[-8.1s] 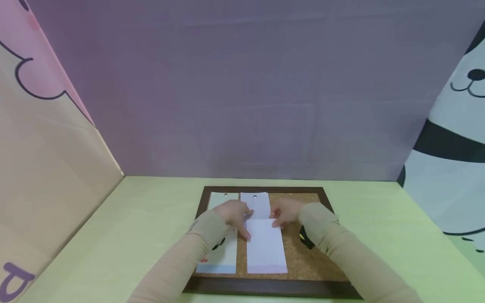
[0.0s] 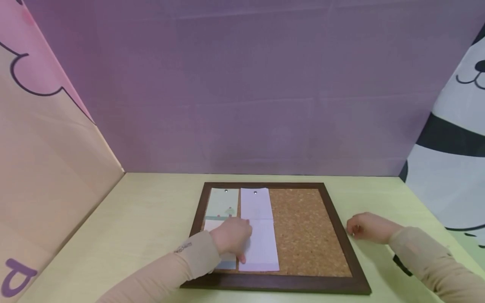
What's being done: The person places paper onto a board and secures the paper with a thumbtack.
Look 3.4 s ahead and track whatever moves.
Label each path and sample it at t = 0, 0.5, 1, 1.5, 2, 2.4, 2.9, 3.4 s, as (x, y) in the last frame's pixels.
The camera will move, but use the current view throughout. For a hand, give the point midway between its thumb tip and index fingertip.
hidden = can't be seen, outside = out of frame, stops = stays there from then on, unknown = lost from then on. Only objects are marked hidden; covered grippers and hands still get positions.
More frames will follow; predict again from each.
right hand: (352, 236) (352, 237) (351, 237) (351, 237) (351, 236) (351, 233) (352, 225) unknown

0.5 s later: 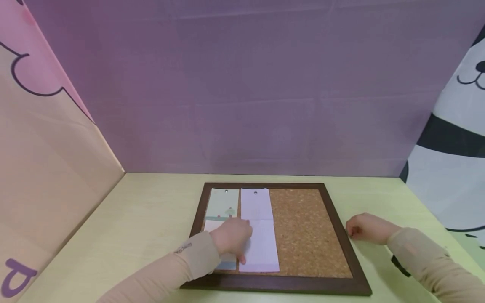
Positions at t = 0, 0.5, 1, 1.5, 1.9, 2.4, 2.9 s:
right hand: (352, 238) (351, 238) (351, 238) (351, 237) (352, 234) (352, 225) unknown

